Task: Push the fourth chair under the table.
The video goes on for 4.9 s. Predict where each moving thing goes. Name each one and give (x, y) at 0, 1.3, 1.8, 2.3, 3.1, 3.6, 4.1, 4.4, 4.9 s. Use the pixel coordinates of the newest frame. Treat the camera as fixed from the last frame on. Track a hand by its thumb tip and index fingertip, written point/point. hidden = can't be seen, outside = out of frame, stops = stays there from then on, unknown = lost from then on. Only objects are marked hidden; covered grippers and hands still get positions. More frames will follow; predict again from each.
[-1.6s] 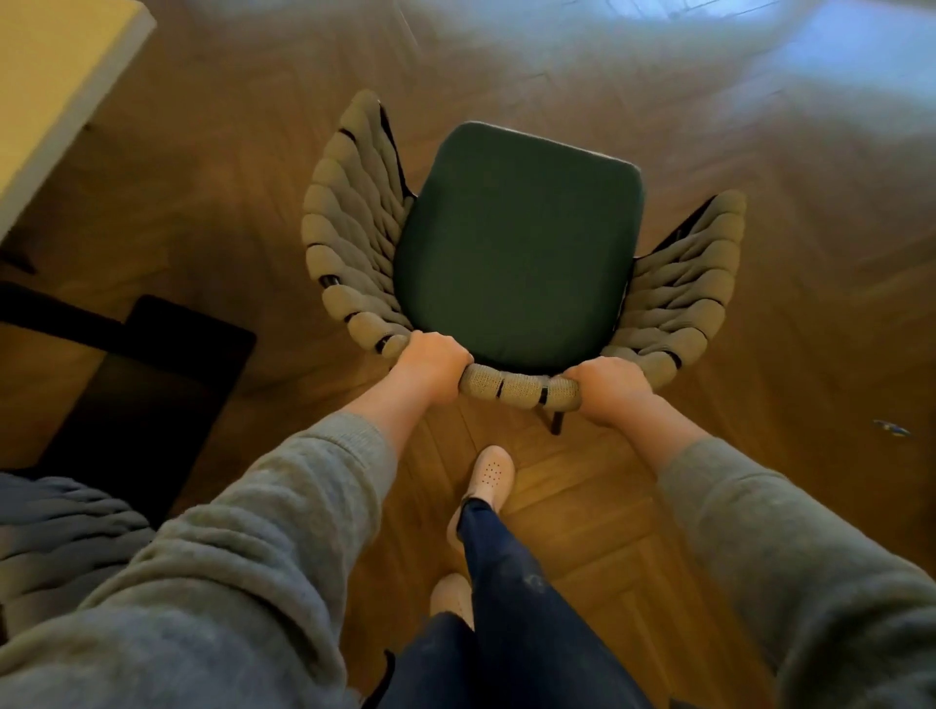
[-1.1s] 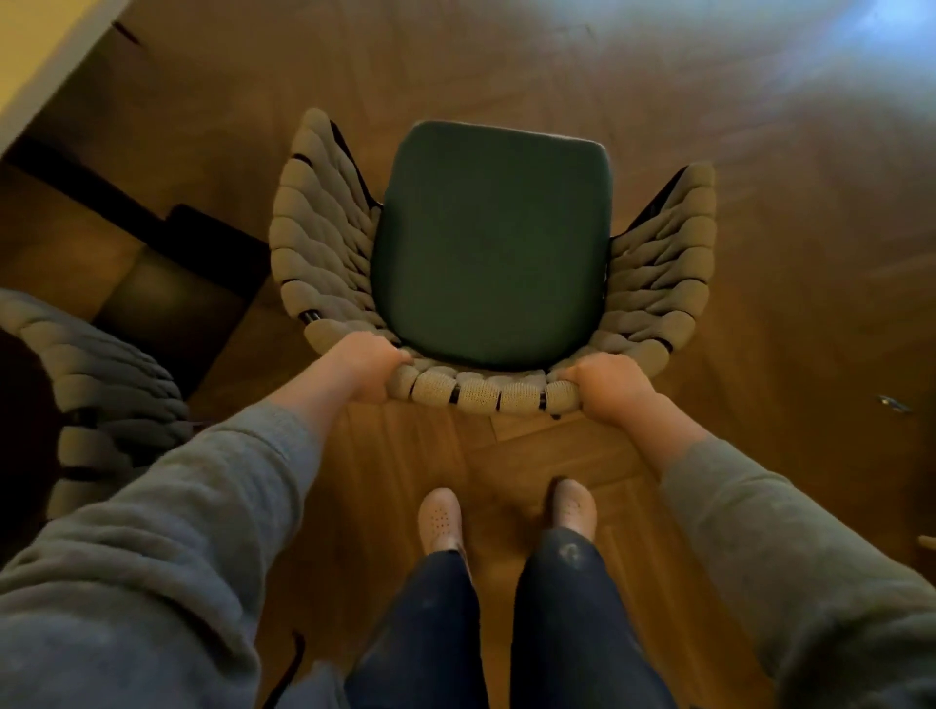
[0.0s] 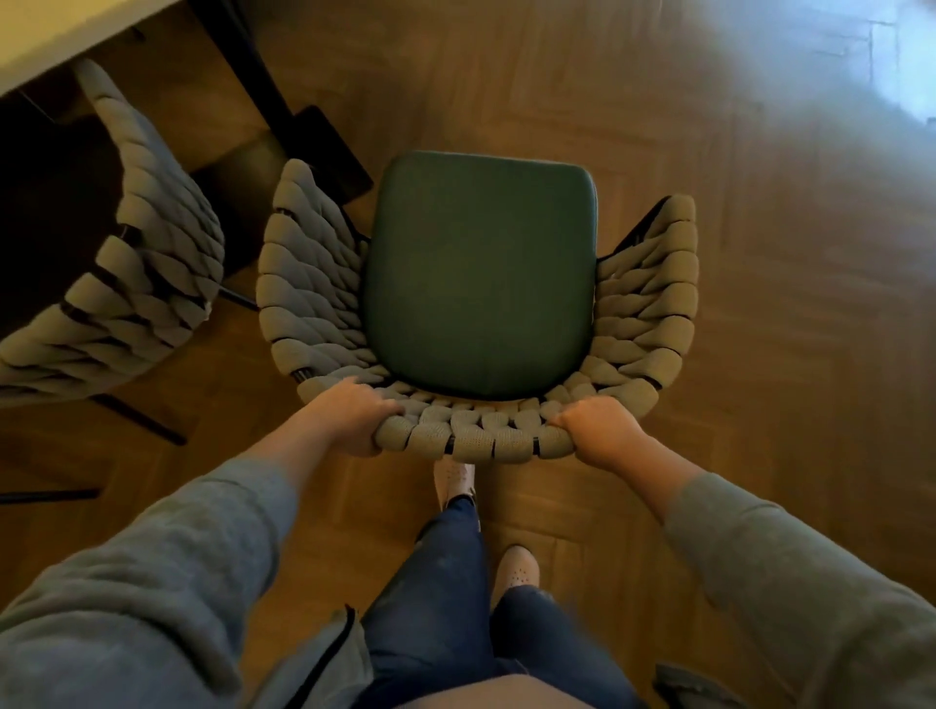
woven chair with green seat: (480, 292) (475, 187) (412, 137) (392, 118) (346, 84) (331, 74) (329, 72) (313, 57) (313, 57)
left hand: (388, 439)/(410, 409) (506, 322)/(493, 306) (456, 260)/(453, 238) (441, 228)/(442, 210) (362, 177)/(366, 160) (328, 166)/(334, 145) (330, 166)/(333, 150) (383, 60)/(348, 106) outside
right hand: (572, 428)/(553, 420) (609, 220)/(587, 228) (551, 153)/(529, 164) (540, 132)/(519, 142) (468, 97)/(458, 103) (444, 74)/(436, 83) (446, 79)/(414, 72) (440, 68)/(407, 45) outside

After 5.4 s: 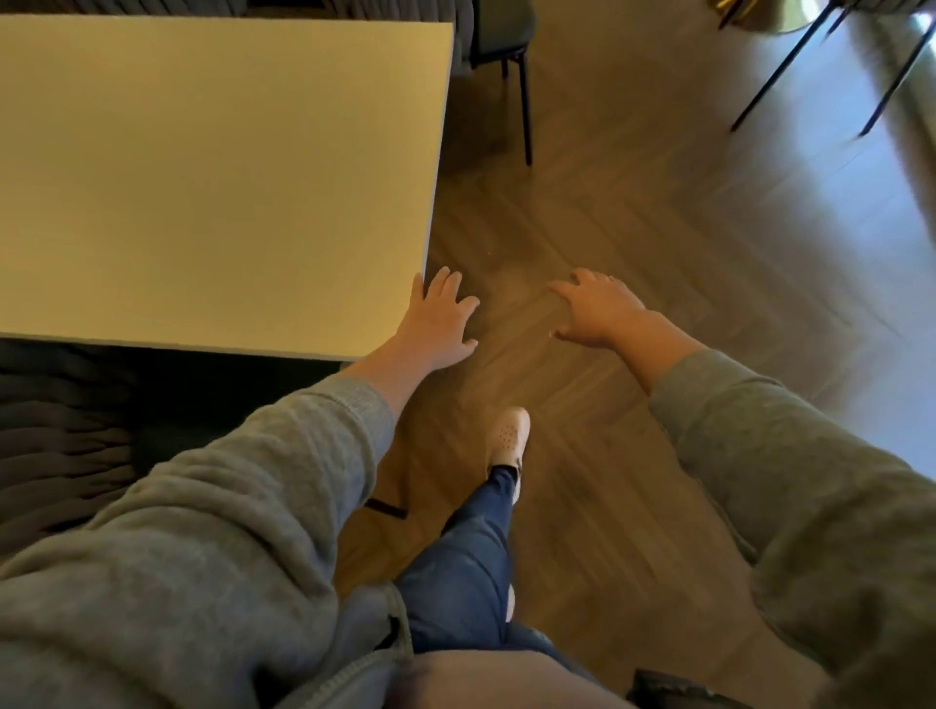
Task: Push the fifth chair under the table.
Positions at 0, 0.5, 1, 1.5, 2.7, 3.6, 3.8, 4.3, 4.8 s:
woven chair with olive-grey seat: (483, 29) (483, 29) (483, 29) (483, 29) outside outside outside outside outside
left hand: (481, 335)/(476, 295) (505, 111)/(493, 84) outside outside outside outside outside outside outside
right hand: (550, 330)/(551, 279) (581, 112)/(575, 78) outside outside outside outside outside outside outside

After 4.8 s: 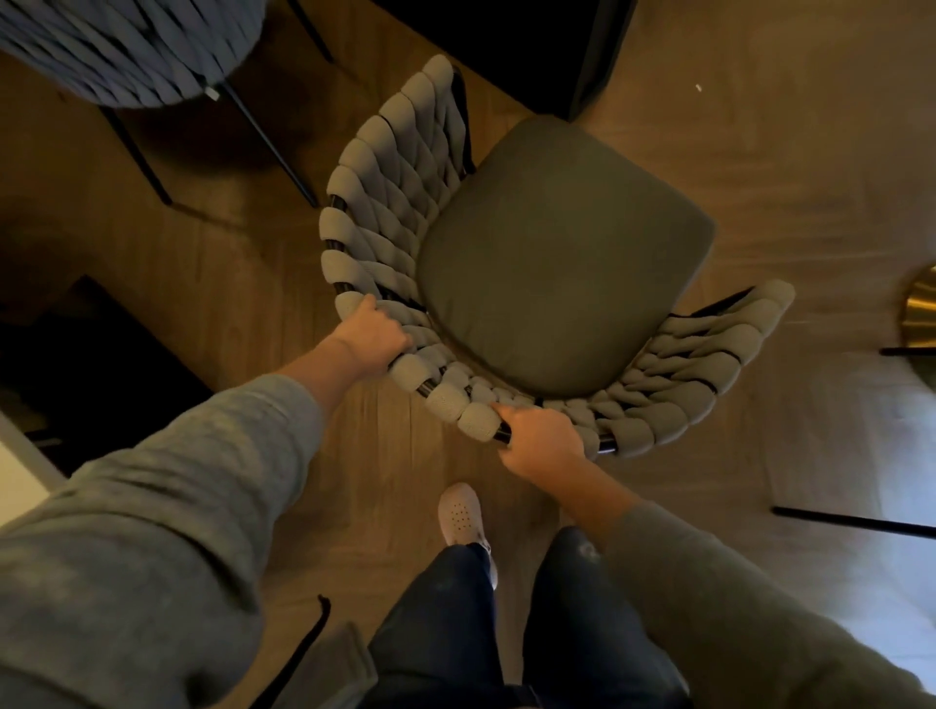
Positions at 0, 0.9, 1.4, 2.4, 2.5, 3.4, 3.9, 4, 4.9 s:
woven chair with olive-grey seat: (541, 278) (533, 121) (558, 120) (619, 196) (590, 192) (435, 120) (458, 69) (443, 72) (217, 156)
left hand: (390, 357)/(400, 348) (482, 248)/(482, 220) (508, 248)/(503, 249) (677, 333)/(665, 335) (656, 323)/(647, 323) (539, 213)/(526, 222) (576, 130)/(570, 142) (567, 129)/(561, 138) (366, 153)/(359, 168)
right hand: (499, 435)/(488, 397) (620, 215)/(601, 202) (657, 215)/(640, 216) (762, 209)/(735, 218) (733, 191)/(704, 202) (548, 81)/(533, 106) (548, 4)/(536, 37) (529, 5)/(521, 37) (287, 62)/(289, 94)

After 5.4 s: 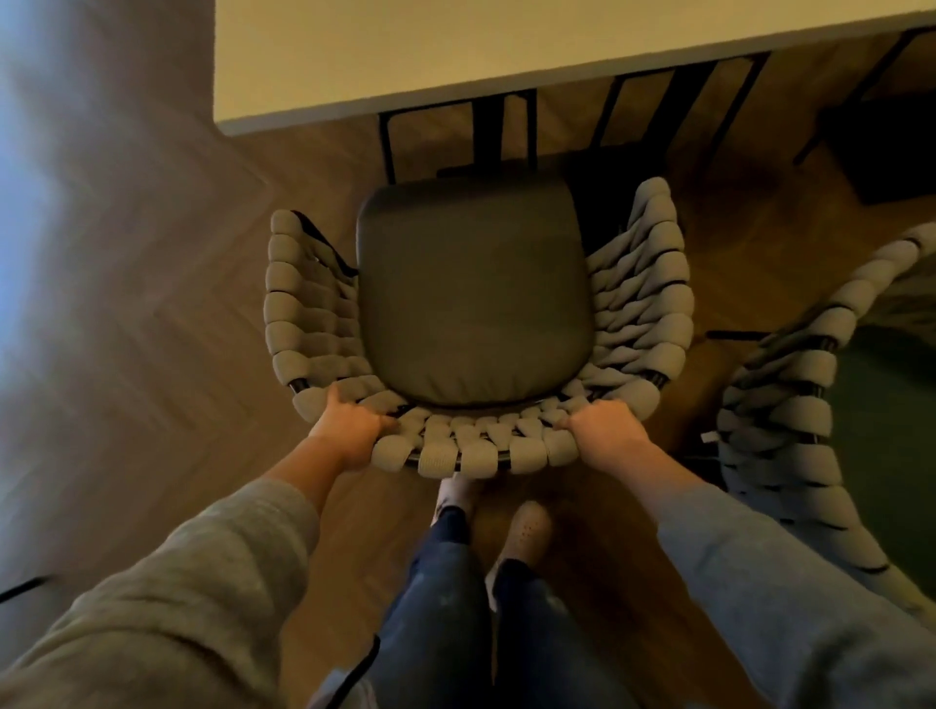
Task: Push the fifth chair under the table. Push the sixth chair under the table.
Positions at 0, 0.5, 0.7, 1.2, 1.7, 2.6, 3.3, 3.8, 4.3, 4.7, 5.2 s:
woven chair with olive-grey seat: (475, 311) (480, 296) (482, 289) (499, 267) (501, 238) (501, 215) (551, 213) stops
woven chair with green seat: (856, 424) (856, 424) (856, 424) (856, 424) (856, 424) (856, 424) (856, 424) (867, 454) (896, 488) (906, 495) (836, 503)
left hand: (381, 438)/(403, 414) (387, 419)/(403, 406) (402, 430)/(419, 416) (431, 398)/(444, 392) (428, 358)/(438, 355) (427, 311)/(434, 310) (697, 278)/(711, 246) (825, 322)/(881, 341) (905, 346)/(930, 370) (904, 364)/(912, 379) (801, 444)/(808, 452)
right hand: (583, 434)/(565, 430) (582, 408)/(565, 404) (593, 394)/(577, 395) (628, 355)/(594, 350) (617, 326)/(591, 321) (609, 290)/(586, 278) (747, 368)/(846, 342) (797, 452)/(825, 420) (928, 566)/(933, 512) (897, 523)/(912, 495) (831, 626)/(834, 593)

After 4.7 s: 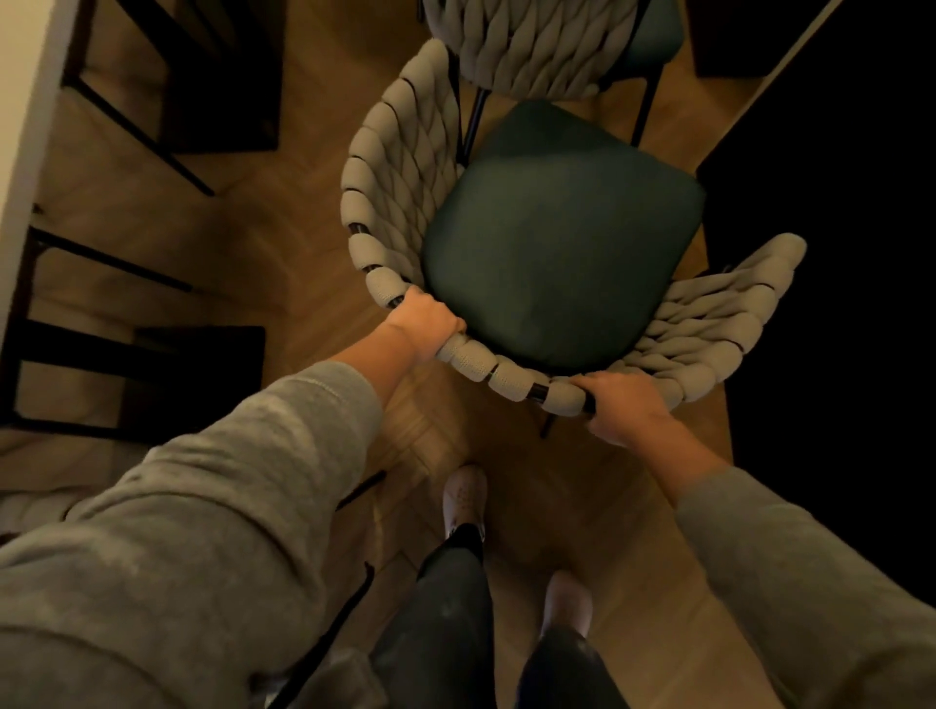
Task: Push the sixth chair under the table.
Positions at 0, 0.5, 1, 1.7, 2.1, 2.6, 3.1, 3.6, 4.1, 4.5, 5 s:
woven chair with green seat: (548, 249) (557, 315) (561, 404) (533, 342) (462, 310) (456, 282) (479, 280) (403, 271) (331, 270) (314, 257) (297, 245)
left hand: (436, 340)/(452, 328) (502, 476)/(510, 458) (598, 657)/(594, 628) (536, 541)/(536, 514) (515, 474)/(511, 456) (522, 425)/(515, 404) (616, 387)/(602, 376) (545, 337)/(531, 332) (466, 317)/(454, 312) (447, 297)/(436, 291) (424, 296)/(417, 295)
right hand: (584, 407)/(560, 374) (669, 513)/(640, 484) (731, 639)/(696, 597) (715, 487)/(674, 463) (653, 367)/(617, 362) (644, 308)/(615, 304) (677, 236)/(642, 251) (569, 182)/(548, 202) (474, 162)/(453, 188) (449, 153)/(434, 177) (434, 151)/(415, 175)

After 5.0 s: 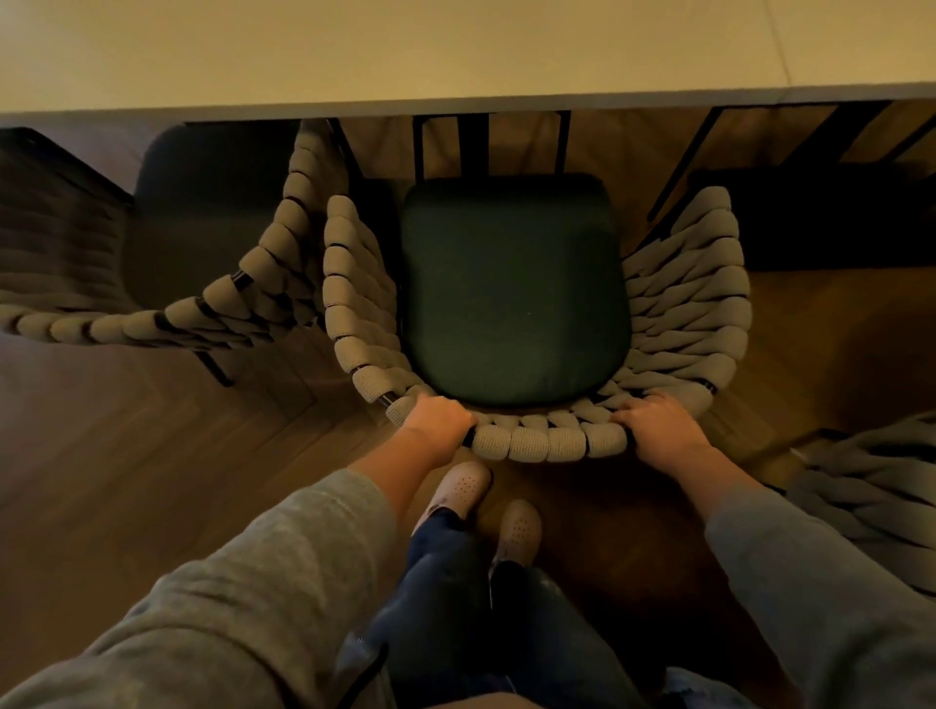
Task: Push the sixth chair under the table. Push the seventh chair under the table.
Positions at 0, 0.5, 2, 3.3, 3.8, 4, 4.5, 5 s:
woven chair with green seat: (522, 307) (498, 250) (493, 213) hidden hidden hidden hidden hidden
woven chair with green seat: (877, 490) (877, 490) (877, 490) outside outside outside outside outside
left hand: (454, 427)/(462, 420) (433, 366)/(445, 359) (476, 341)/(475, 303) outside outside outside outside outside
right hand: (630, 439)/(606, 418) (597, 373)/(579, 359) (586, 334)/(591, 272) (889, 477)/(929, 470) outside outside outside outside

